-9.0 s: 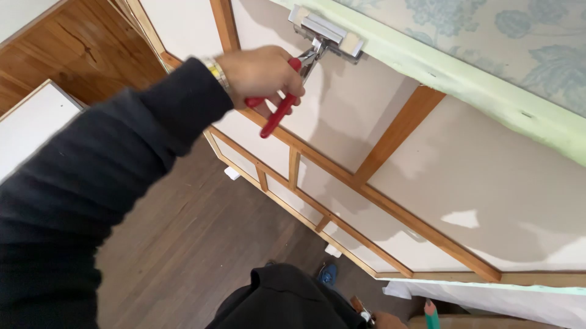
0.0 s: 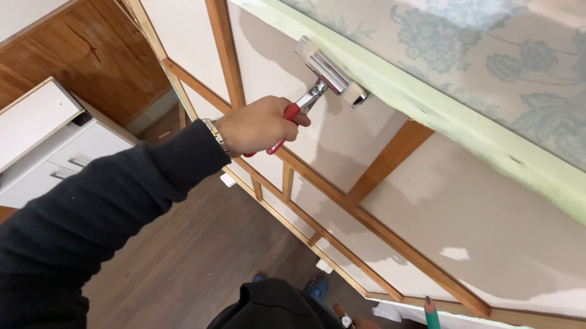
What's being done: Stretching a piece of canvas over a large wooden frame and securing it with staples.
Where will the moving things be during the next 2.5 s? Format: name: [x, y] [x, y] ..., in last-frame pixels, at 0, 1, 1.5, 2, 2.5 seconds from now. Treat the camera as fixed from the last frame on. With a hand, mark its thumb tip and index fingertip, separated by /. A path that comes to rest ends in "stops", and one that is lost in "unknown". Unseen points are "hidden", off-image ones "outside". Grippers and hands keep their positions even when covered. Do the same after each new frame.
orange and black staple gun: [342, 317] [344, 323] [342, 301] [419, 258] [535, 186]
left hand: [295, 135]/[304, 122] [302, 132]/[306, 126] [306, 129]/[313, 113] [307, 129]/[314, 119] [307, 131]/[316, 126]
right hand: [349, 324]/[352, 317] outside/[353, 324] [343, 316]/[349, 306] [422, 284]/[430, 245] [564, 184]/[562, 181]

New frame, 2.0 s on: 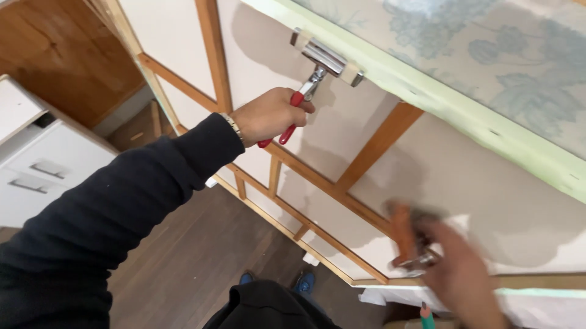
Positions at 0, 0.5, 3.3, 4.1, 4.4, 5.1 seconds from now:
red-handled canvas pliers: [312, 82] [310, 86] [314, 86] [314, 89] [312, 93] [315, 99]
orange and black staple gun: [410, 238] [510, 162] hidden hidden hidden hidden
left hand: [305, 120]/[309, 111] [304, 122]/[310, 118] [306, 123]/[312, 115] [303, 125]/[313, 121] [300, 125]/[309, 117] [304, 129]/[324, 103]
right hand: [415, 261]/[420, 224] [535, 158]/[531, 157] unknown

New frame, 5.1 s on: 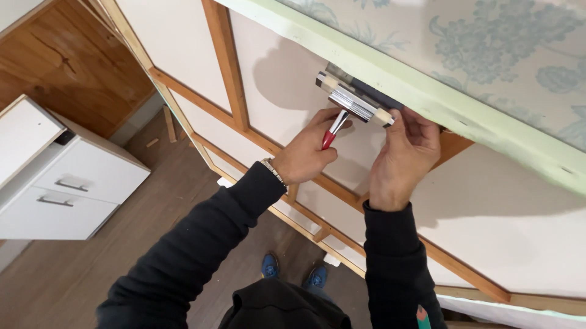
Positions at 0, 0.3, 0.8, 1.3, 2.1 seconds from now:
red-handled canvas pliers: [341, 120] [342, 120] [347, 115] [351, 107] [350, 107]
left hand: [331, 153]/[351, 123] [331, 154]/[348, 130] [341, 155]/[348, 142] [347, 145]/[337, 153] [342, 148]/[333, 153]
right hand: [397, 114]/[409, 106] [418, 112]/[413, 108] [420, 113]/[417, 111] [421, 109]/[418, 105] [421, 108]/[416, 104]

